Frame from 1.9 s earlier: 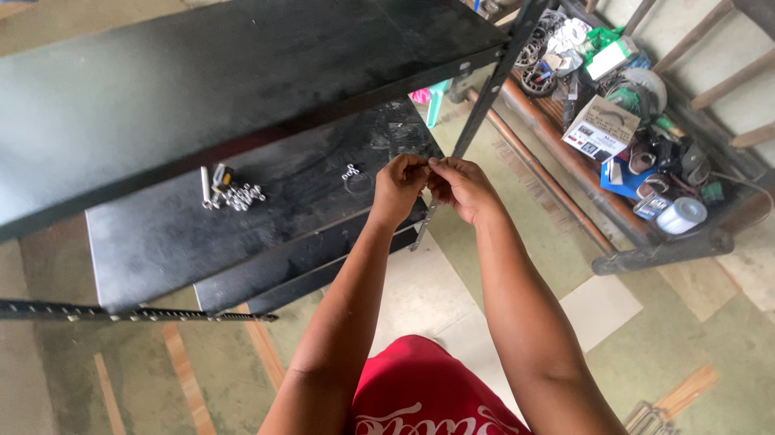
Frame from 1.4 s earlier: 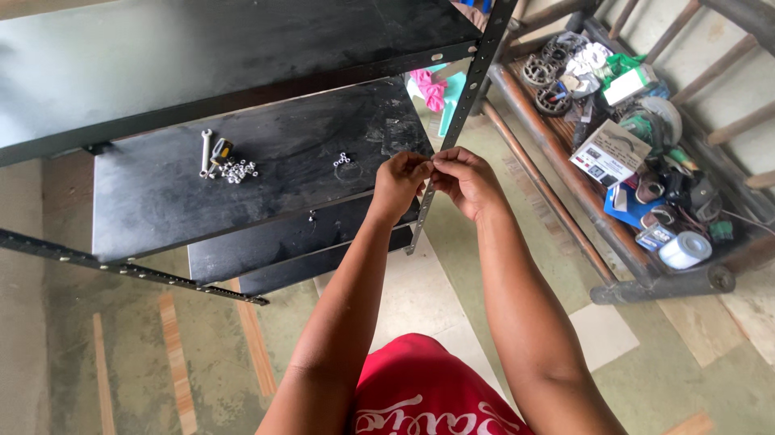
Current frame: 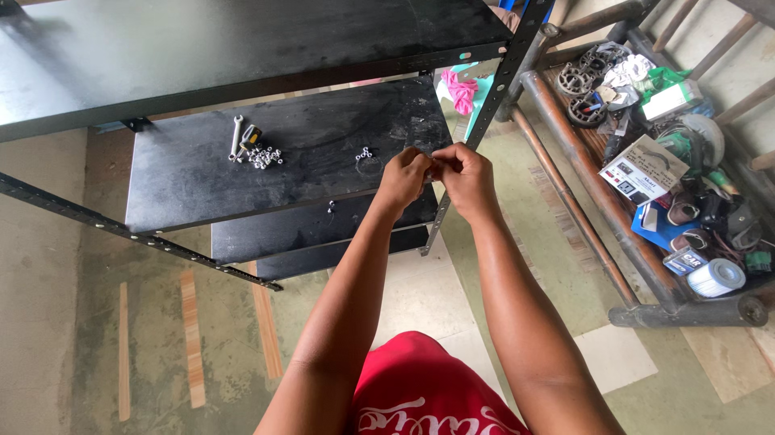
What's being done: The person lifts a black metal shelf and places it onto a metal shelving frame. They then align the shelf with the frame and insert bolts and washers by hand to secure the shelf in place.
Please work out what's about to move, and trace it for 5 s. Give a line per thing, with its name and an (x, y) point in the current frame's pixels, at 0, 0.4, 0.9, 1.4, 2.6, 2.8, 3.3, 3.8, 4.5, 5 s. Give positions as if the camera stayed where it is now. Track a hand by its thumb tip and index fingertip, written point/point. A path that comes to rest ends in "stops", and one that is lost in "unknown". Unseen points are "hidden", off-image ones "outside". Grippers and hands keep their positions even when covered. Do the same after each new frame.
black metal shelf panel: (236, 51) (236, 51) (236, 51) (236, 51) (229, 62) (233, 64) (236, 66) (236, 73) (229, 65) (225, 57)
black perforated upright post: (489, 109) (489, 109) (489, 109) (489, 109) (489, 109) (489, 109) (489, 109) (489, 109) (489, 109) (470, 94)
left hand: (423, 157)/(430, 166) (426, 149)/(432, 161) (428, 138)/(432, 155) (420, 146)/(428, 165) (404, 69)/(399, 91) (412, 73)/(403, 92) (416, 76)/(404, 95) (415, 78)/(402, 98) (404, 80)/(393, 94) (400, 73)/(398, 83)
right hand: (435, 163)/(432, 158) (437, 158)/(433, 153) (430, 157)/(432, 153) (429, 156)/(430, 152) (457, 111)/(454, 112) (456, 110)/(453, 111) (464, 105)/(462, 106) (465, 102)/(460, 103) (585, 18)/(562, 26) outside

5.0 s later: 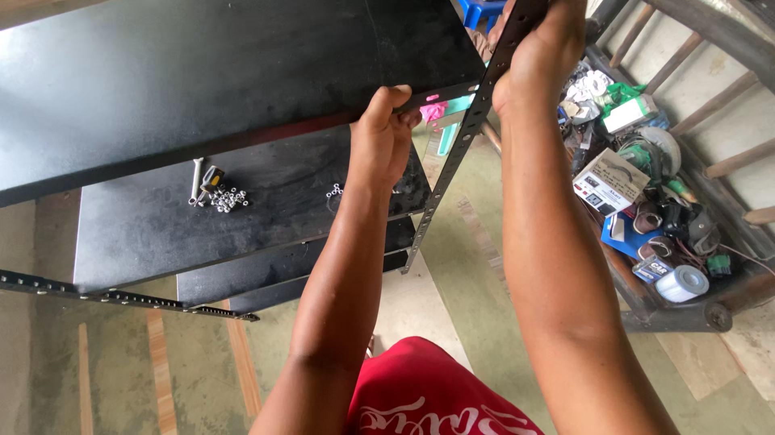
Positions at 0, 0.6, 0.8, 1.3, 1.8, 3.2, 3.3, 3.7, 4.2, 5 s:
black metal shelf panel: (218, 82) (211, 87) (210, 90) (218, 94) (211, 86) (214, 94) (216, 96) (213, 96) (211, 100) (205, 100)
black perforated upright post: (476, 111) (470, 121) (469, 123) (471, 133) (496, 157) stops
left hand: (402, 91)/(400, 101) (407, 101)/(398, 128) (408, 105)/(401, 132) (411, 110)/(402, 134) (400, 94)/(394, 117) (409, 97)/(412, 116) (409, 99)/(412, 117) (408, 102)/(403, 124) (409, 103)/(403, 127) (406, 110)/(406, 131)
right hand: outside/(533, 6) outside outside outside/(557, 3) (507, 98)/(503, 89) (463, 124)/(449, 119) (462, 126)/(449, 120) (483, 126)/(487, 118) (481, 118)/(488, 114) (483, 118)/(504, 82)

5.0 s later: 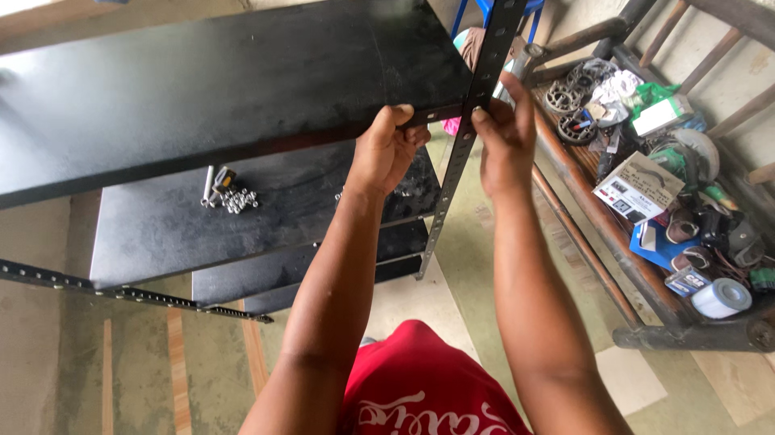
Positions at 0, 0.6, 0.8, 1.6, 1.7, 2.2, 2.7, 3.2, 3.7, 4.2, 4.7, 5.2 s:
left hand: (404, 108)/(404, 128) (410, 130)/(406, 141) (405, 168)/(420, 170) (424, 124)/(430, 133) (433, 118)/(436, 126) (454, 110)/(454, 107) (460, 106)/(461, 109) (456, 103)/(449, 113) (460, 108)/(449, 117) (457, 105)/(448, 114) (455, 110)/(438, 123) (453, 109)/(447, 121)
right hand: (477, 114)/(496, 81) (473, 114)/(478, 92) (473, 115)/(480, 91) (476, 117)/(480, 95) (475, 117)/(480, 94) (478, 117)/(482, 96) (481, 118)/(487, 96) (479, 117)/(483, 92) stops

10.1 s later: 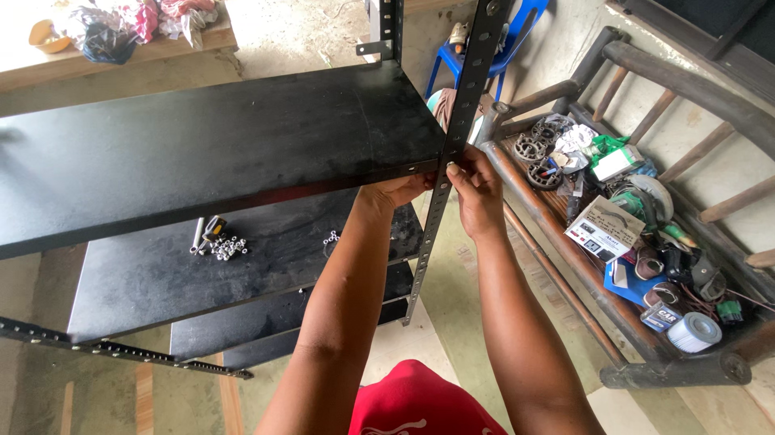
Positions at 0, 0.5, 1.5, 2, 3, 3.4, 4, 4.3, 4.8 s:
small silver bolt: hidden hidden hidden hidden (309, 235) (314, 239) (320, 243) (347, 242) (400, 197)
left hand: (431, 155)/(433, 161) (416, 150)/(424, 152) (317, 282)/(316, 275) (279, 272)/(277, 264) (288, 246)/(287, 251) (274, 251)/(276, 254) (268, 249)/(270, 247) (329, 226)/(329, 222) (379, 181)/(391, 180)
right hand: (452, 167)/(453, 146) (452, 166)/(459, 143) (354, 259)/(354, 255) (302, 257)/(299, 249) (308, 235)/(313, 237) (314, 237)/(312, 235) (319, 242)/(317, 239) (347, 234)/(346, 230) (400, 199)/(405, 194)

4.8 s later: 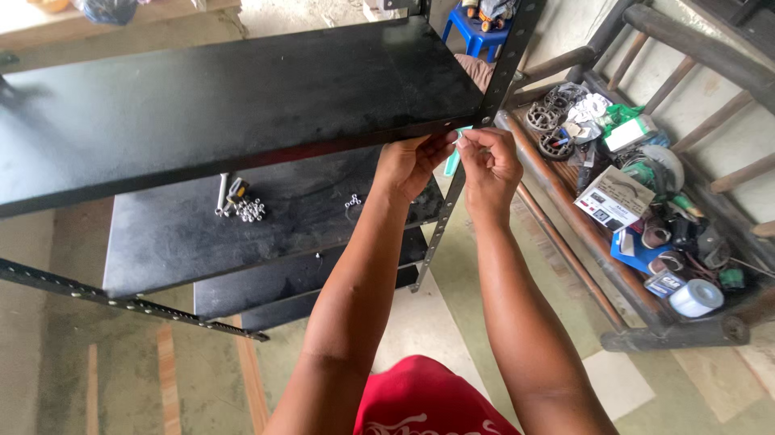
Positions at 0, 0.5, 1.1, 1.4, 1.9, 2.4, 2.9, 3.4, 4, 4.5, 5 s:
small silver bolt: (460, 139) (448, 134) (457, 133) (455, 133) (455, 135) (466, 140) (472, 141) (471, 143) (471, 136) (479, 141) (472, 144)
left hand: (427, 128)/(439, 127) (425, 120)/(436, 121) (434, 124)/(445, 128) (429, 123)/(440, 122) (430, 123)/(443, 121) (427, 125)/(438, 128) (397, 139)/(412, 135) (400, 122)/(413, 115) (403, 117)/(417, 112) (397, 127)/(409, 120) (406, 142)/(419, 137)
right hand: (461, 140)/(467, 135) (448, 139)/(453, 132) (457, 141)/(461, 134) (451, 138)/(458, 137) (454, 137)/(460, 137) (469, 145)/(475, 142) (482, 145)/(481, 142) (479, 150)/(483, 149) (480, 144)/(483, 143) (488, 145)/(488, 145) (478, 144)/(481, 144)

